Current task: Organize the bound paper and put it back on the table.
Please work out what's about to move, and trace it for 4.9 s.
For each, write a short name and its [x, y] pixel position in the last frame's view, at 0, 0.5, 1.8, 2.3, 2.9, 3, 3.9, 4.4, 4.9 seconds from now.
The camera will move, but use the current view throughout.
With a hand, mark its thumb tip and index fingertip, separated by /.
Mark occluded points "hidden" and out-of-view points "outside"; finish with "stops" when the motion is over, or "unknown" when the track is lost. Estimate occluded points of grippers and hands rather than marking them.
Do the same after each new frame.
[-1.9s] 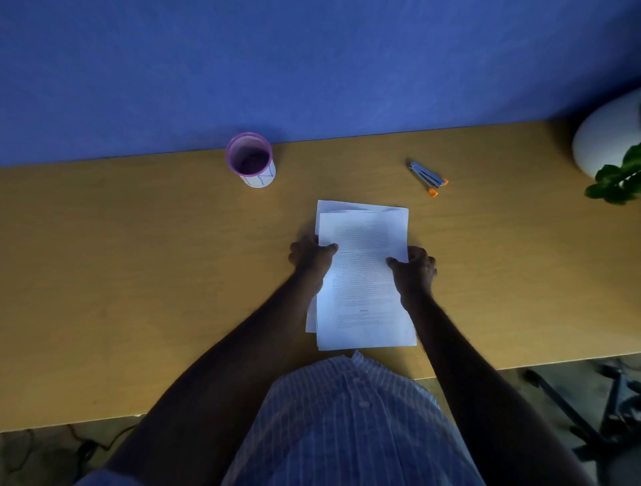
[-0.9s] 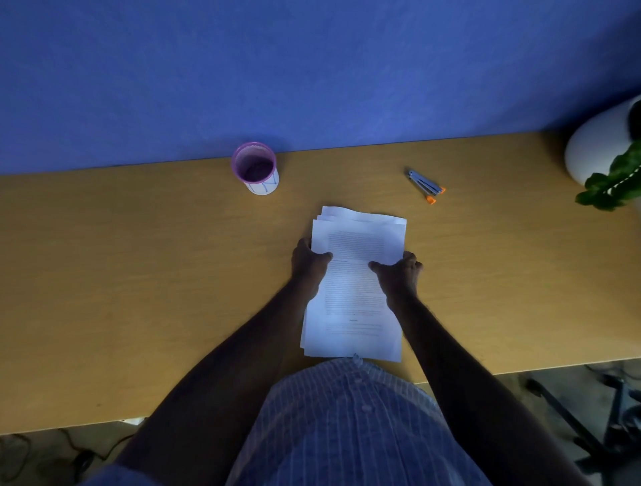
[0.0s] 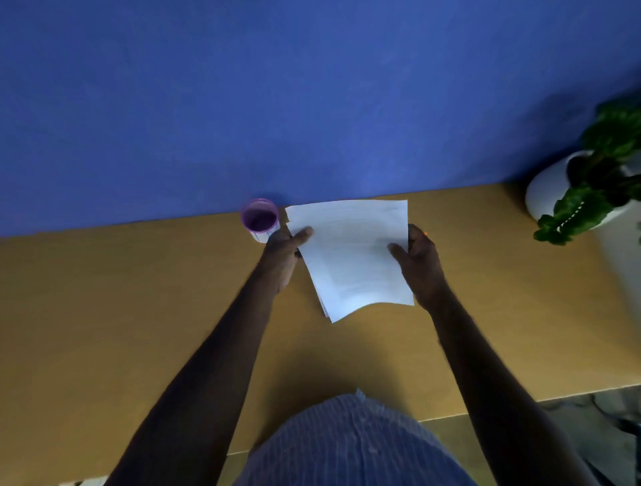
stack of printed white paper: [355, 256] [348, 244] [339, 275] [339, 283] [348, 275] [349, 275] [340, 279] stops
small grey and orange stapler: [408, 229] [408, 229] [408, 229] [408, 228] [406, 210] [388, 211] [365, 228] [362, 235] [362, 237]
left hand: [312, 231]/[315, 220] [314, 234]/[316, 220] [313, 238]/[314, 249] [312, 246]/[309, 255] [327, 234]/[326, 248] [329, 234]/[331, 247] [332, 236]/[330, 240] [337, 238]/[334, 239] [339, 242]/[336, 242]
right hand: [393, 250]/[390, 234] [389, 251]/[386, 225] [396, 258]/[408, 249] [412, 245]/[423, 233] [384, 205]/[400, 206] [374, 209]/[384, 202] [350, 241]/[353, 218] [346, 245]/[354, 230] [348, 245]/[355, 233]

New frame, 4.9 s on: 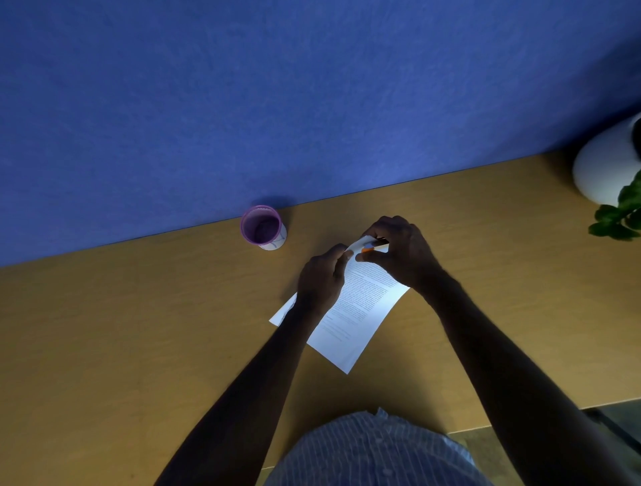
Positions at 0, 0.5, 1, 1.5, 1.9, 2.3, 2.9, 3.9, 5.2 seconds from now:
stack of printed white paper: [354, 300] [360, 293] [355, 295] [364, 298] [386, 310] [450, 365] outside [369, 297] [352, 278]
small grey and orange stapler: [376, 245] [392, 224] [417, 218] [427, 222] stops
left hand: [350, 253]/[348, 251] [337, 251]/[337, 258] [329, 257]/[330, 264] [336, 261]/[341, 268] [343, 274]/[346, 288] [410, 316]/[423, 319] [588, 476]/outside [330, 304]/[328, 300] [327, 308]/[313, 278]
right hand: [360, 255]/[368, 240] [378, 230]/[384, 218] [419, 217]/[422, 208] [444, 236]/[441, 232] [435, 335]/[419, 336] [487, 442]/[479, 432] outside [419, 343]/[414, 319] [392, 318]/[401, 289]

